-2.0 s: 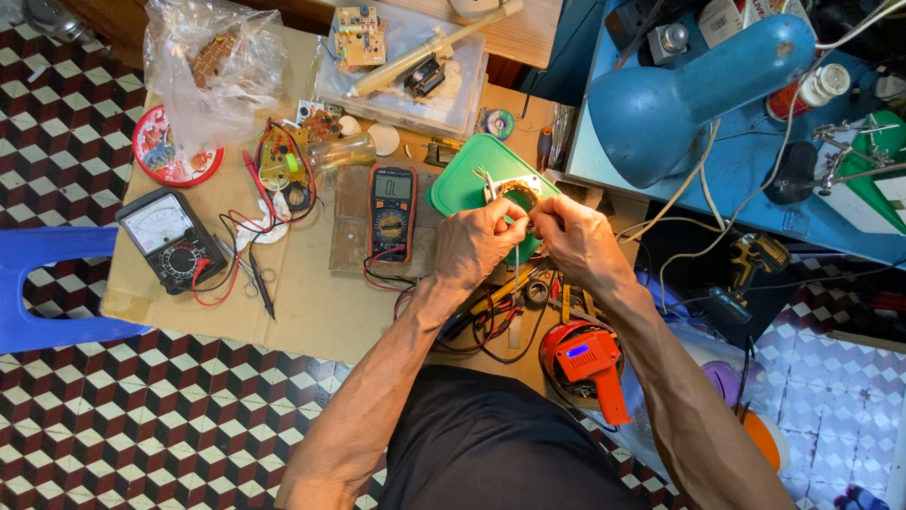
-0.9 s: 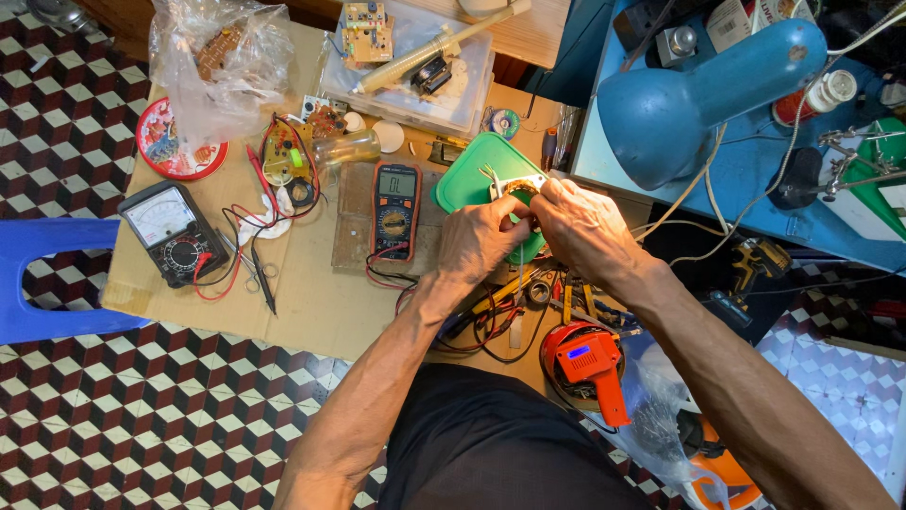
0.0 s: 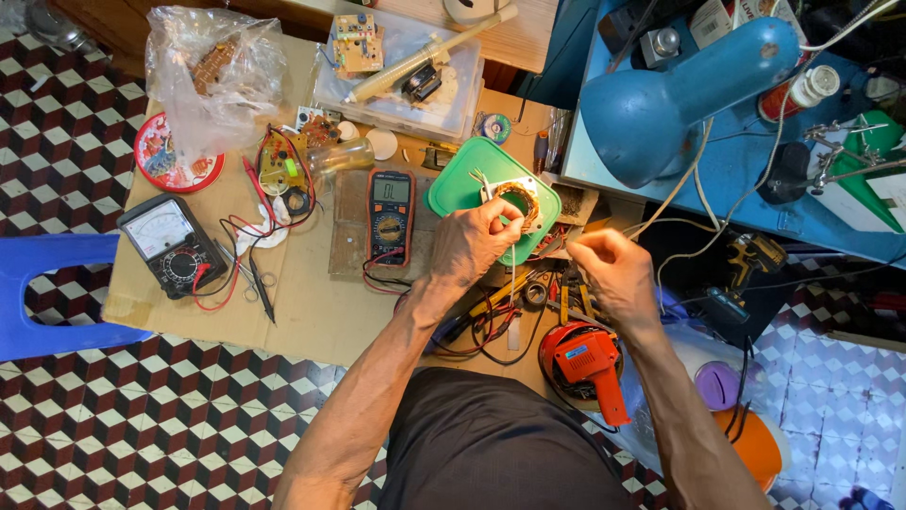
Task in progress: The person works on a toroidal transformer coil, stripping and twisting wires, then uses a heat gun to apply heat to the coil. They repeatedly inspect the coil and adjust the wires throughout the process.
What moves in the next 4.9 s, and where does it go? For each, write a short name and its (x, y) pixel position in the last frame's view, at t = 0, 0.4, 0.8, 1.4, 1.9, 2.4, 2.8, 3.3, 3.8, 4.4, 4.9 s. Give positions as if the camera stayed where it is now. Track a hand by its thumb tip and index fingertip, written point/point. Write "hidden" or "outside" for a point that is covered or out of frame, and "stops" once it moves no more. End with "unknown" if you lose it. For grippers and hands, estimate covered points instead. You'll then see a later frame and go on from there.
orange soldering gun: (592, 363) (592, 363) (592, 363) (592, 363) (592, 363) (578, 358) (583, 372) (616, 280) (598, 237) (594, 235) (599, 241)
short piece of white insulating sleeve: hidden hidden (578, 293) (623, 279) (693, 197) (689, 170) stops
left hand: (519, 223)/(515, 221) (520, 219)/(516, 218) (518, 219)/(513, 223) (484, 259)/(473, 239) (500, 319)/(494, 299) (528, 349)/(512, 347) (483, 353)/(457, 357) (431, 346)/(418, 335) (389, 376)/(375, 368) (402, 362)/(389, 355) (409, 360)/(396, 352)
right hand: (575, 249)/(576, 251) (590, 312)/(585, 299) (607, 297)/(599, 290) (649, 283)/(644, 278) (719, 200)/(709, 203) (583, 387)/(604, 367) (578, 397)/(602, 371) (570, 291)/(574, 284) (561, 250)/(564, 255) stops

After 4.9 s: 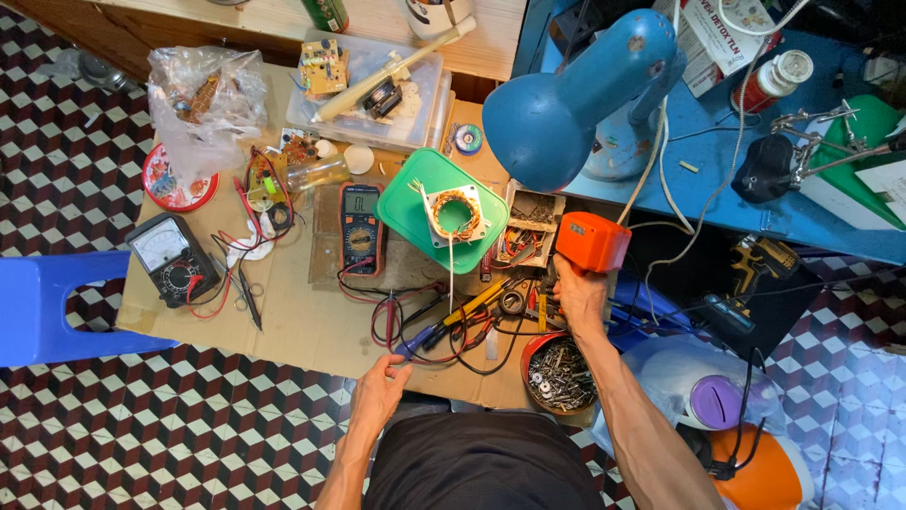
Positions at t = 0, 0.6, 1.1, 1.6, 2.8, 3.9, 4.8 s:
orange soldering gun: (592, 244) (585, 245) (579, 234) (583, 243) (520, 304) (518, 292) (508, 287)
left hand: (410, 367)/(400, 360) (413, 365)/(405, 360) (413, 366)/(403, 358) (384, 301)/(382, 294) (462, 227)/(460, 225) (466, 221)/(469, 231) (466, 218)/(466, 221)
right hand: (557, 257)/(561, 265) (553, 260)/(557, 268) (548, 250)/(552, 259) (558, 253)/(563, 256) (522, 304)/(529, 295) (521, 294)/(528, 290) (514, 291)/(517, 293)

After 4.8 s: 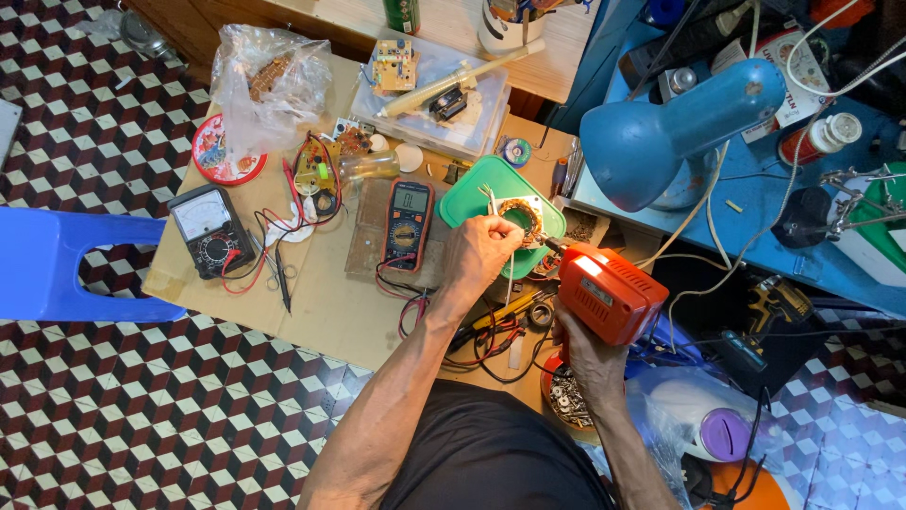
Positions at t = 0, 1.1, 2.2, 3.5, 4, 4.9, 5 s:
orange soldering gun: (609, 296) (609, 296) (650, 312) (621, 259) (626, 261) (649, 313) (674, 339)
left hand: (518, 231)/(513, 235) (518, 232)/(514, 238) (507, 226)/(510, 219) (434, 368)/(424, 360) (525, 361)/(520, 345) (514, 404)/(510, 394) (537, 415)/(537, 403)
right hand: (559, 307)/(559, 310) (560, 307)/(562, 309) (595, 312)/(602, 296) (587, 277)/(597, 278) (587, 278)/(592, 281) (607, 314)/(604, 317) (626, 335)/(621, 334)

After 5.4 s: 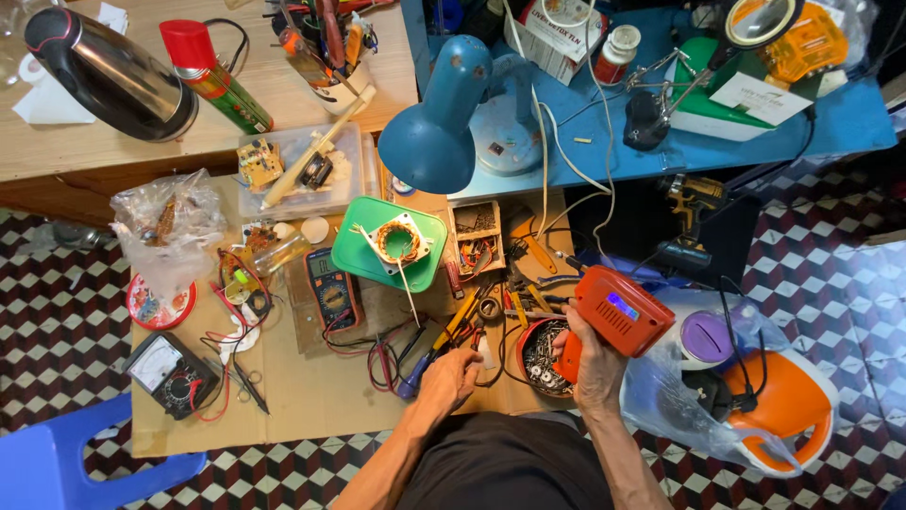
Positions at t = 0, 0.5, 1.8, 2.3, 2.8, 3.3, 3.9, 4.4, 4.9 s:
orange soldering gun: (617, 313) (588, 291) (592, 323) (543, 309) (538, 319) (546, 323) (558, 323) (567, 300) (523, 310)
small blue spool of solder wire: (402, 186) hidden (386, 162) (295, 301) (341, 362) hidden hidden (363, 408) (343, 391)
left hand: (476, 365)/(478, 356) (294, 298)/(305, 307) (383, 147)/(381, 145) (258, 283)/(285, 292) (317, 334)/(331, 322) (464, 380)/(460, 382) (474, 393)/(476, 372) (434, 374)/(443, 364) (414, 368)/(422, 358)
right hand: (572, 313)/(573, 302) (545, 302)/(544, 291) (545, 319)/(564, 300) (500, 314)/(506, 301) (484, 332)/(492, 308) (481, 351)/(493, 315) (490, 346)/(505, 318) (499, 326)/(514, 302) (460, 340)/(476, 315)

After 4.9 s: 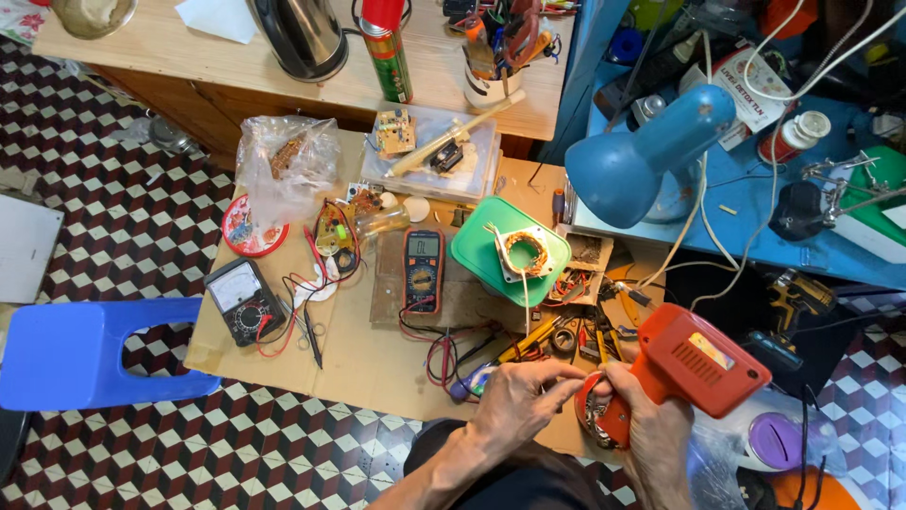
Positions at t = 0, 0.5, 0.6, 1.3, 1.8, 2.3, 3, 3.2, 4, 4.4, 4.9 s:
orange soldering gun: (695, 363) (681, 403) (667, 394) (625, 335) (606, 330) stops
small blue spool of solder wire: (478, 380) (420, 279) (421, 259) hidden hidden hidden hidden hidden hidden hidden hidden
left hand: (579, 383)/(582, 376) (486, 285)/(490, 281) (479, 263)/(486, 258) (518, 260)/(512, 260) stops
right hand: (615, 370)/(627, 349) (609, 381)/(640, 369) (598, 373)/(622, 363) (566, 341)/(577, 329) (553, 340)/(558, 329) stops

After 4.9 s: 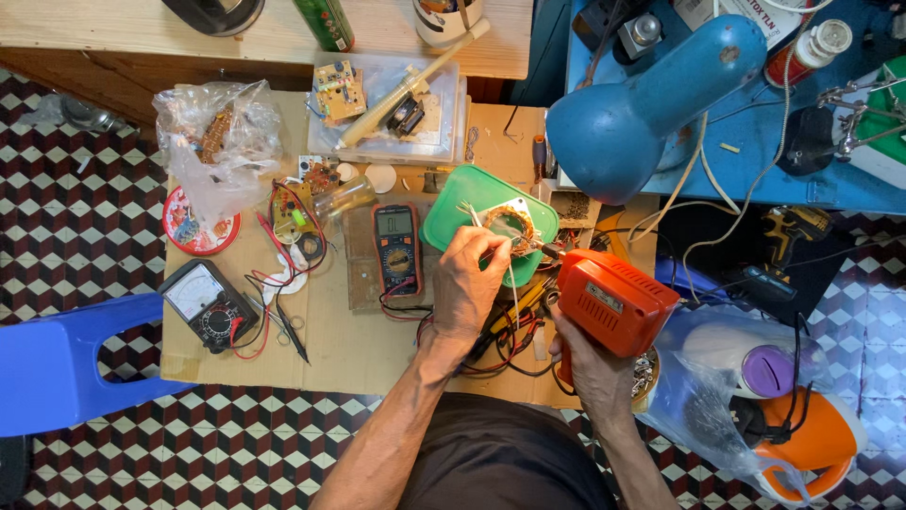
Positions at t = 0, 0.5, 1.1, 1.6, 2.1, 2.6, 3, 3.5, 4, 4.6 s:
orange soldering gun: (613, 305) (611, 304) (610, 303) (612, 303) (617, 304) (620, 306) (617, 304) (618, 304) (620, 305) (641, 313)
right hand: (556, 322)/(561, 313) (555, 321)/(559, 315) (556, 320)/(558, 313) (556, 321)/(559, 311) (559, 322)/(563, 312) (562, 320)/(568, 307) (561, 319)/(563, 311) (561, 320)/(565, 313) (564, 319)/(566, 314) (580, 319)/(587, 309)

